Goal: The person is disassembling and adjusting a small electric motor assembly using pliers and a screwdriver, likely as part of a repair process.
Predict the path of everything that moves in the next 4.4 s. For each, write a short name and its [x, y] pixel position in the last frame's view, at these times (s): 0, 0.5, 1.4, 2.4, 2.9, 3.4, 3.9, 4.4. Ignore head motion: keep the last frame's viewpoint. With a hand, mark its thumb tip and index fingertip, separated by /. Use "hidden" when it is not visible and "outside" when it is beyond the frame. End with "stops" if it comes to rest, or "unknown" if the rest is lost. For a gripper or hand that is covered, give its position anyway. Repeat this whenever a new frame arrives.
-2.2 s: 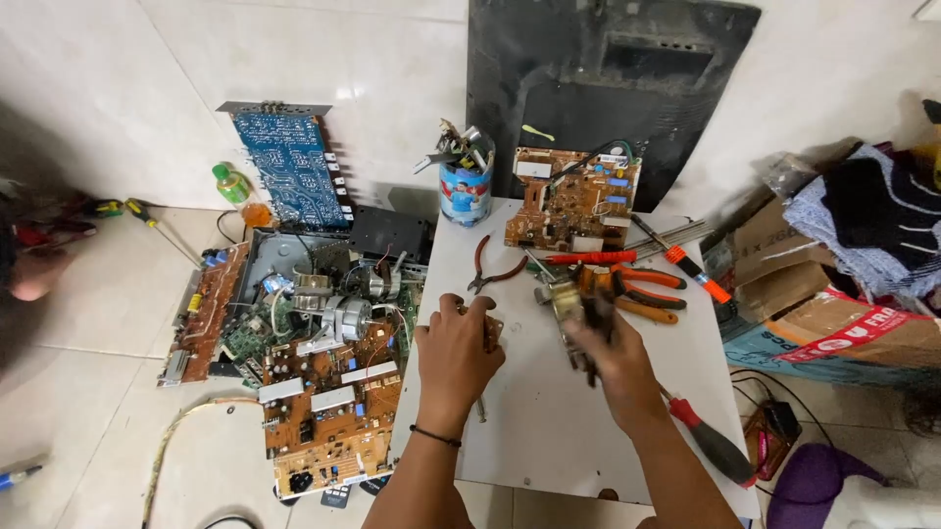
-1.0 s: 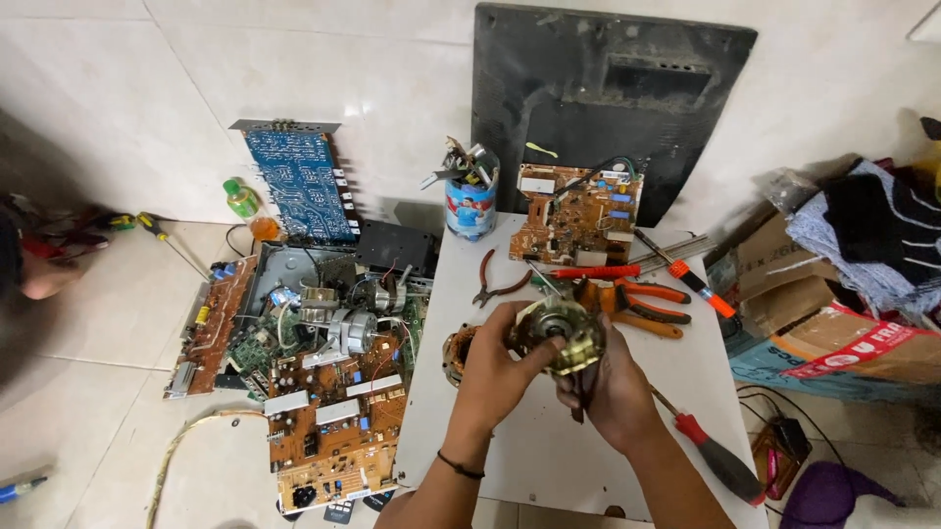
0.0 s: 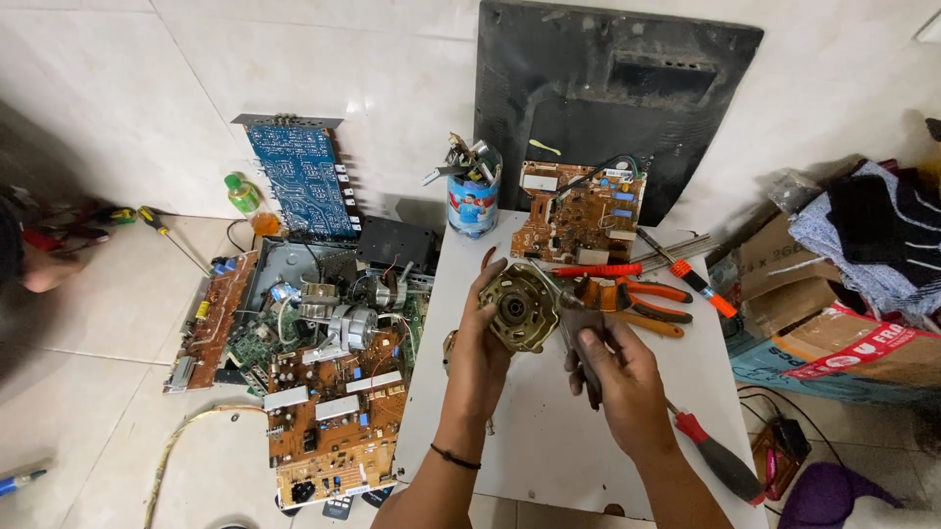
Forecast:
brass-colored round motor end cover: [518, 307] [521, 325] [533, 349] [541, 354] stops
folded dark brown sandpaper: [587, 350] [585, 352] [559, 357] [567, 367] [575, 362] [577, 364] [576, 366] [558, 386]
left hand: [495, 312]/[507, 264] [485, 295]/[533, 283] [521, 322]/[539, 320] [528, 320]/[549, 327] [532, 320]/[552, 333] [533, 324]/[549, 323] [535, 324]/[553, 341] [537, 328]/[552, 342]
right hand: [588, 337]/[572, 330] [565, 353]/[566, 319] [564, 385]/[544, 346] [579, 383]/[558, 360] [584, 380]/[565, 353] [587, 376]/[568, 357] [583, 375]/[563, 351] [559, 401]/[543, 388]

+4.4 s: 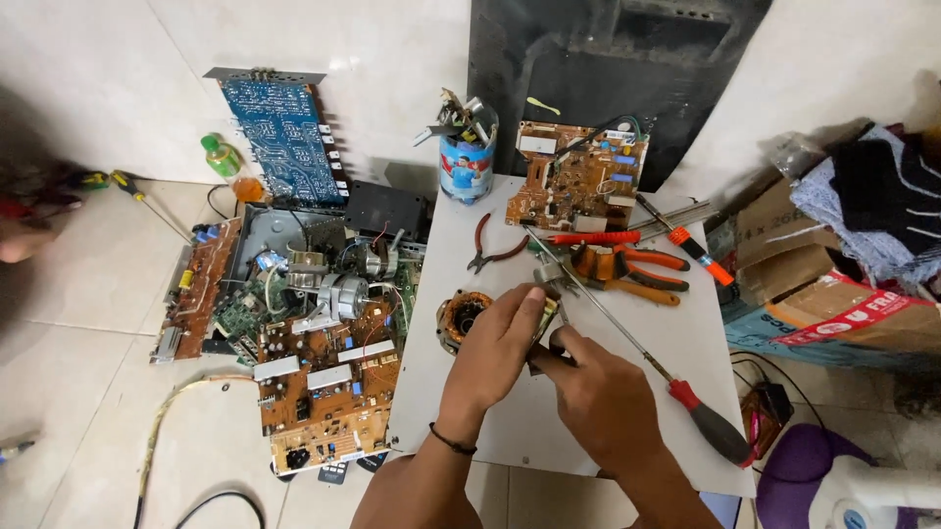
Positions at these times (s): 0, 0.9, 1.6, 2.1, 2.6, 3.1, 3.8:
brass-colored round motor end cover: [541, 320] [537, 331] [518, 308] [522, 311] [515, 310] [519, 316] [521, 318]
folded dark brown sandpaper: [553, 354] [568, 340] [588, 335] [584, 311] [552, 322] [551, 332] [568, 317]
left hand: [534, 295]/[548, 309] [531, 294]/[542, 304] [488, 269]/[527, 269] [488, 269]/[529, 282] [483, 267]/[516, 291] [490, 275]/[520, 281] [494, 279]/[511, 282]
right hand: [554, 369]/[538, 355] [568, 345]/[558, 325] [586, 320]/[572, 317] [572, 316]/[571, 292] [570, 333]/[548, 320] [571, 339]/[551, 324] [577, 321]/[563, 294]

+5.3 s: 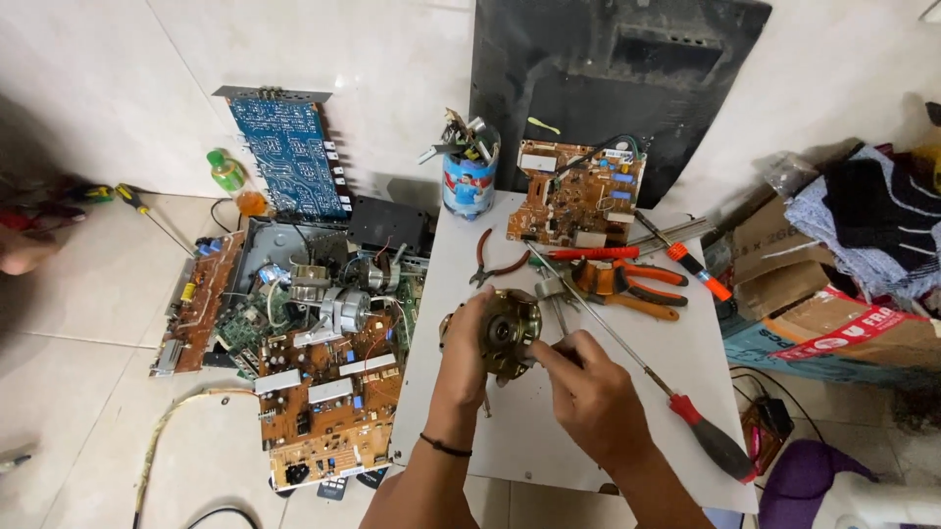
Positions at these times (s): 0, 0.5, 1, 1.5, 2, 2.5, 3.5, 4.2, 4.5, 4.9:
folded dark brown sandpaper: [559, 354] [558, 356] [565, 346] [574, 324] [557, 354] [566, 352] [571, 333] [558, 354] [561, 347] [574, 331]
left hand: [479, 296]/[505, 298] [471, 290]/[512, 294] [467, 299]/[495, 297] [471, 291]/[518, 288] [468, 289]/[517, 288] [473, 297]/[501, 299] [477, 295]/[525, 294] [469, 292]/[519, 290] [469, 294]/[509, 292] [480, 296]/[509, 305]
right hand: [553, 367]/[534, 344] [542, 373]/[525, 349] [555, 347]/[544, 330] [559, 327]/[545, 316] [543, 359]/[530, 348] [555, 357]/[537, 339] [563, 345]/[549, 318] [546, 362]/[531, 346] [552, 355]/[536, 337] [562, 339]/[546, 321]

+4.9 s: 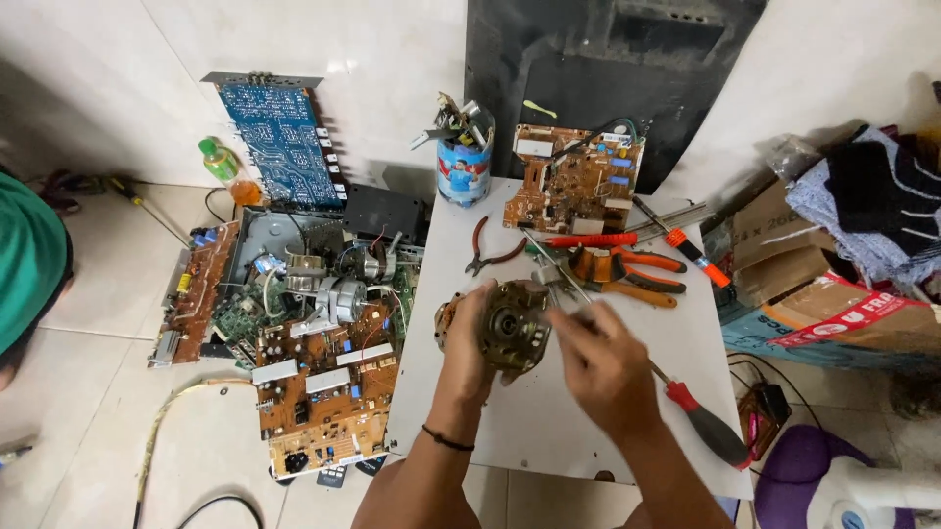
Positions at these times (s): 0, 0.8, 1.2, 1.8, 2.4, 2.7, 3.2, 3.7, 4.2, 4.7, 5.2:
folded dark brown sandpaper: [573, 320] [574, 306] [563, 342] [561, 344] [625, 345] [608, 342] [601, 347] [600, 348] [608, 348] [596, 352] [557, 335]
left hand: [478, 286]/[508, 295] [474, 282]/[527, 280] [463, 284]/[508, 278] [463, 279]/[518, 271] [472, 289]/[535, 285] [471, 287]/[546, 283] [472, 289]/[545, 284] [486, 293]/[550, 287] [475, 291]/[533, 279] [466, 282]/[522, 253] [468, 281]/[513, 260]
right hand: [561, 328]/[545, 310] [564, 320]/[551, 294] [551, 353]/[532, 337] [551, 361]/[530, 342] [624, 319]/[616, 294] [606, 321]/[598, 302] [572, 352]/[586, 307] [560, 357]/[579, 307] [590, 343]/[592, 308] [604, 331]/[583, 309] [553, 344]/[544, 313]

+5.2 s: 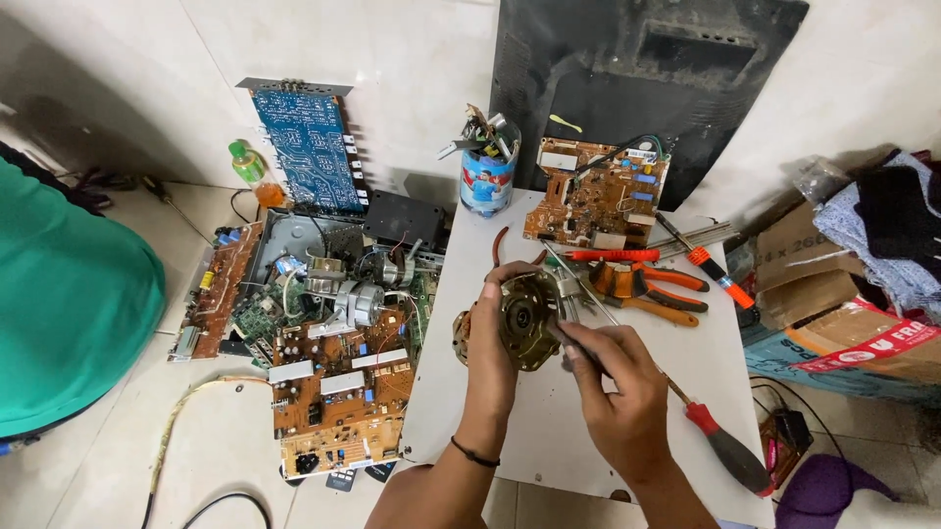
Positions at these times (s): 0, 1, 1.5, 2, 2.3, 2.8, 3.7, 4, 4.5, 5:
folded dark brown sandpaper: [576, 347] [561, 397] [553, 404] [550, 413] [548, 405] [556, 398] [590, 370] [579, 369] [551, 378] [550, 376]
left hand: [489, 289]/[534, 270] [497, 293]/[537, 274] [486, 292]/[525, 269] [481, 296]/[524, 275] [478, 299]/[521, 274] [479, 296]/[522, 275] [474, 297]/[512, 269] [486, 301]/[526, 274] stops
right hand: [572, 355]/[564, 324] [556, 364]/[546, 349] [546, 375]/[534, 356] [543, 380]/[530, 360] [540, 378]/[530, 358] [551, 371]/[542, 350] [597, 340]/[576, 325] [575, 349]/[571, 327] [551, 373]/[541, 346] [551, 368]/[537, 348]

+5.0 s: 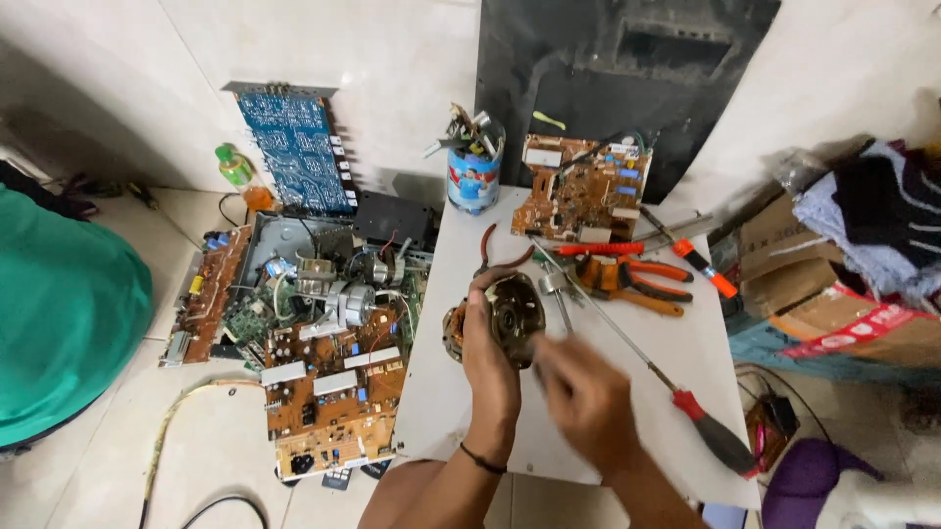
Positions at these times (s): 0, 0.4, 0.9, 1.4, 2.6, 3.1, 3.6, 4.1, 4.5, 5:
folded dark brown sandpaper: [541, 370] [537, 382] [537, 382] [536, 376] [541, 384] [540, 382] [538, 380] [536, 384] [557, 346] [570, 354]
right hand: [542, 363]/[528, 343] [532, 373]/[521, 349] [532, 372]/[523, 346] [537, 373]/[524, 344] [534, 373]/[525, 348] [536, 373]/[530, 348] [535, 368]/[524, 347] [536, 381]/[526, 354] [558, 348]/[550, 322] [565, 345]/[564, 318]

